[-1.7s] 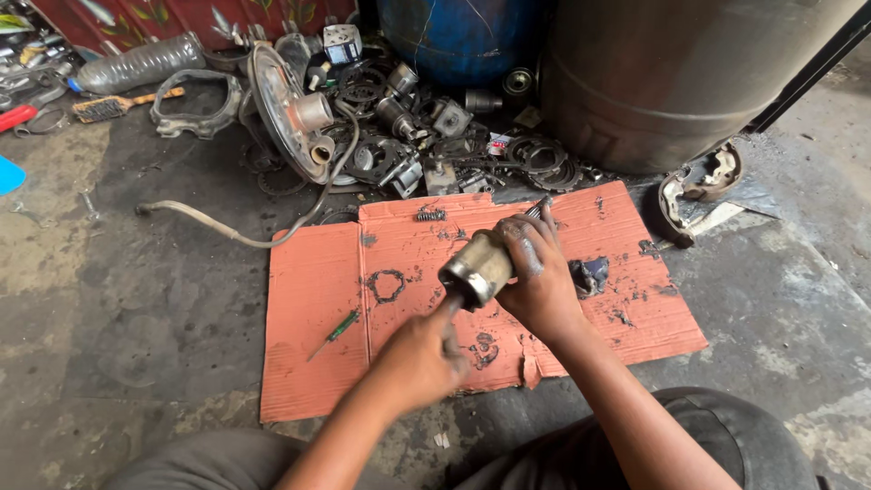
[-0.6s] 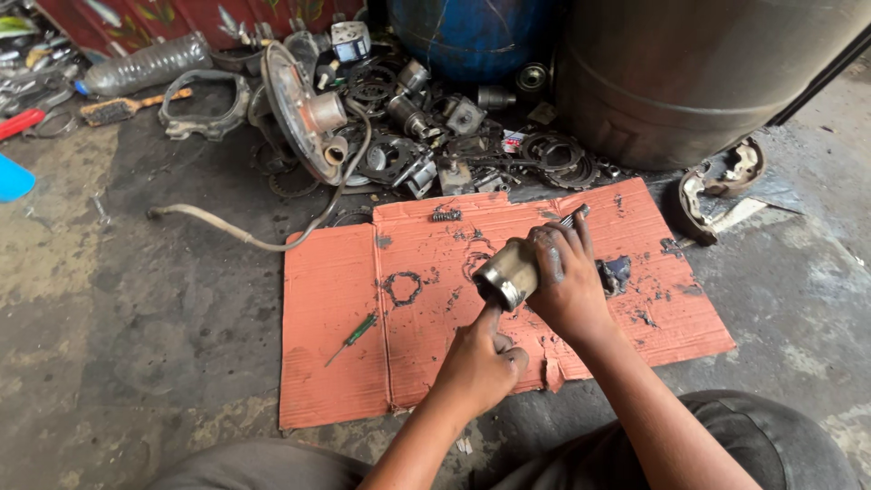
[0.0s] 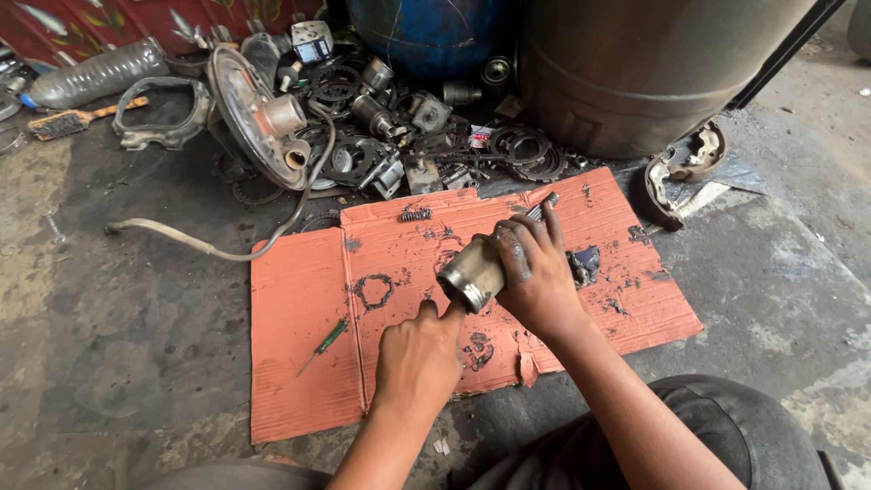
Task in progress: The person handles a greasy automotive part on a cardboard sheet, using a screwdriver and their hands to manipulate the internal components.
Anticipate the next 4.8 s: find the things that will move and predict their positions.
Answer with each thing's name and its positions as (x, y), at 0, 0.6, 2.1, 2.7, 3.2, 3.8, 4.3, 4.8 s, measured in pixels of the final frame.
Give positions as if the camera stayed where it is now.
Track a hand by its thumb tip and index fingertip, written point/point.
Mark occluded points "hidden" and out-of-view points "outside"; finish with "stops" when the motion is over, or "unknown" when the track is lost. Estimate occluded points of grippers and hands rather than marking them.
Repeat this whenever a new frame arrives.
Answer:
metal CV joint housing with splined shaft: (480, 269) (481, 273) (472, 282) (477, 268) (526, 227) (497, 247) (484, 261) (489, 266)
left hand: (438, 338)/(452, 311) (458, 357)/(460, 315) (479, 344)/(462, 324) (479, 333)/(454, 287) (463, 285)/(469, 304) (483, 329)/(474, 267) (487, 352)/(477, 290) (479, 351)/(500, 288)
right hand: (497, 268)/(495, 234) (495, 273)/(492, 241) (489, 282)/(481, 245) (492, 278)/(489, 238) (513, 244)/(545, 203) (502, 260)/(515, 219) (499, 267)/(502, 232) (492, 274)/(503, 235)

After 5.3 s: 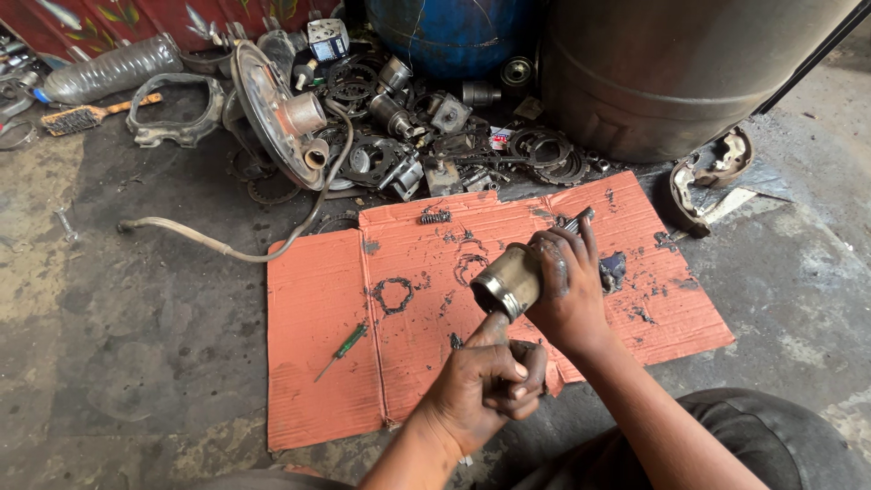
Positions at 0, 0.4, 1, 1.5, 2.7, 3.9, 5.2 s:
metal CV joint housing with splined shaft: (516, 279) (522, 278) (518, 278) (530, 258) (535, 267) (529, 268) (523, 273)
left hand: (515, 366)/(540, 296) (515, 359)/(541, 318) (488, 350)/(523, 298) (431, 290)/(427, 264) (449, 274)/(472, 255) (494, 288)/(524, 267) (441, 307)/(474, 292)
right hand: (519, 276)/(533, 242) (518, 273)/(542, 238) (515, 275)/(539, 243) (519, 278)/(553, 226) (519, 281)/(541, 228) (515, 278)/(537, 245) (510, 278)/(532, 240)

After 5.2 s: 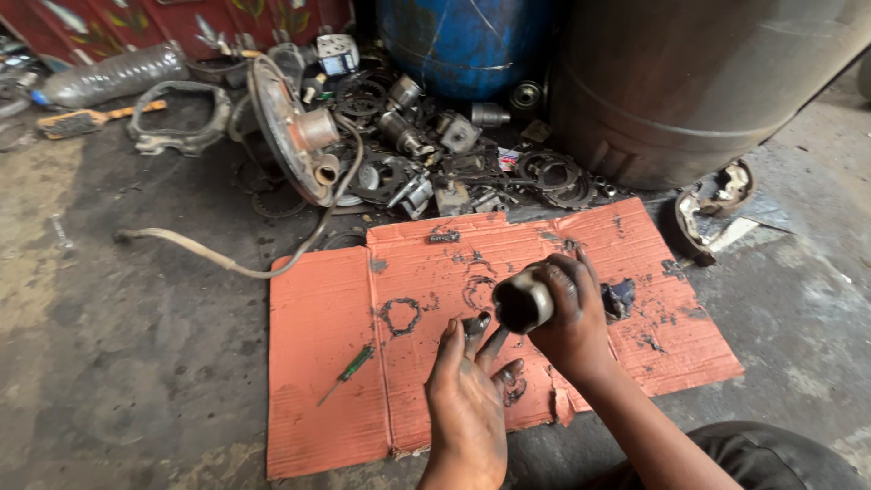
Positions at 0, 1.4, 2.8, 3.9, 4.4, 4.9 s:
metal CV joint housing with splined shaft: (529, 298) (540, 305) (541, 294) (525, 292) (456, 337) (467, 337)
left hand: (449, 331)/(480, 315) (544, 356)/(511, 303) (548, 335)/(521, 306) (425, 298)/(457, 289) (382, 278)/(394, 253) (400, 272)/(410, 257)
right hand: (516, 302)/(540, 266) (525, 331)/(528, 272) (532, 313)/(542, 263) (489, 319)/(516, 270) (451, 371)/(442, 315) (620, 277)/(624, 241)

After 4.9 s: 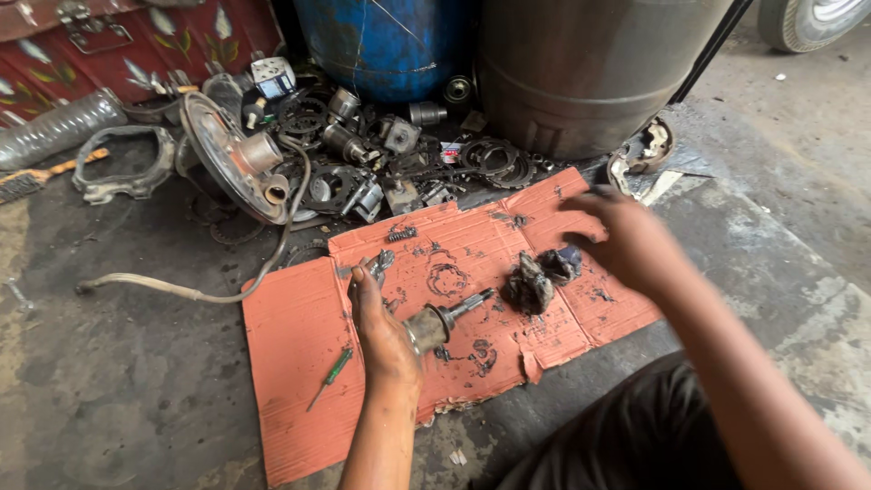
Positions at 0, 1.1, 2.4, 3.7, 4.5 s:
greasy dark blue and grey rag: (540, 276) (538, 275) (536, 288) (564, 255) (543, 270)
left hand: (357, 274)/(369, 259) (410, 274)/(418, 267) (485, 263)/(543, 281) (475, 263)/(520, 246) (478, 266)/(495, 253)
right hand: (565, 242)/(563, 209) (563, 254)/(562, 254) (545, 284)/(525, 263) (586, 224)/(581, 213) (549, 256)/(543, 247)

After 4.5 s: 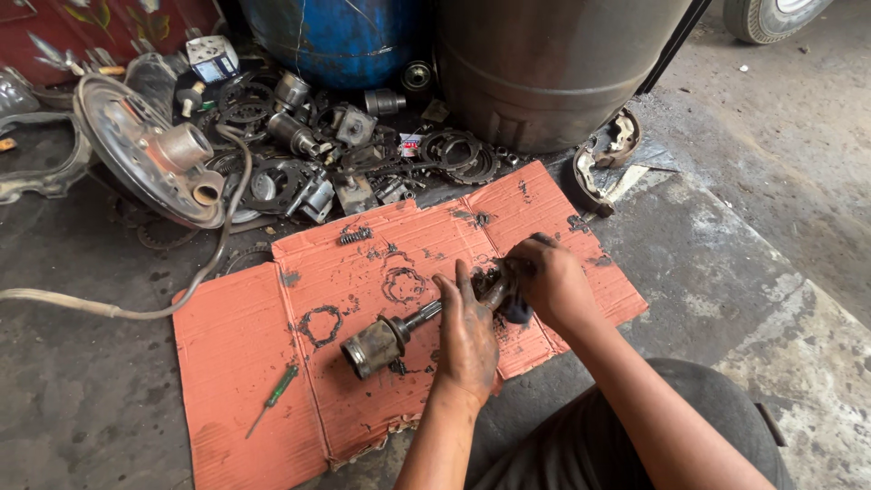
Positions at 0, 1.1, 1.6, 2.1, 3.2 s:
left hand: (437, 282)/(458, 262) (414, 273)/(440, 242) (522, 294)/(478, 226) (492, 285)/(446, 230) (442, 291)/(455, 283)
right hand: (515, 266)/(508, 255) (685, 186)/(567, 163) (594, 241)/(525, 202) (640, 243)/(560, 186) (504, 273)/(513, 263)

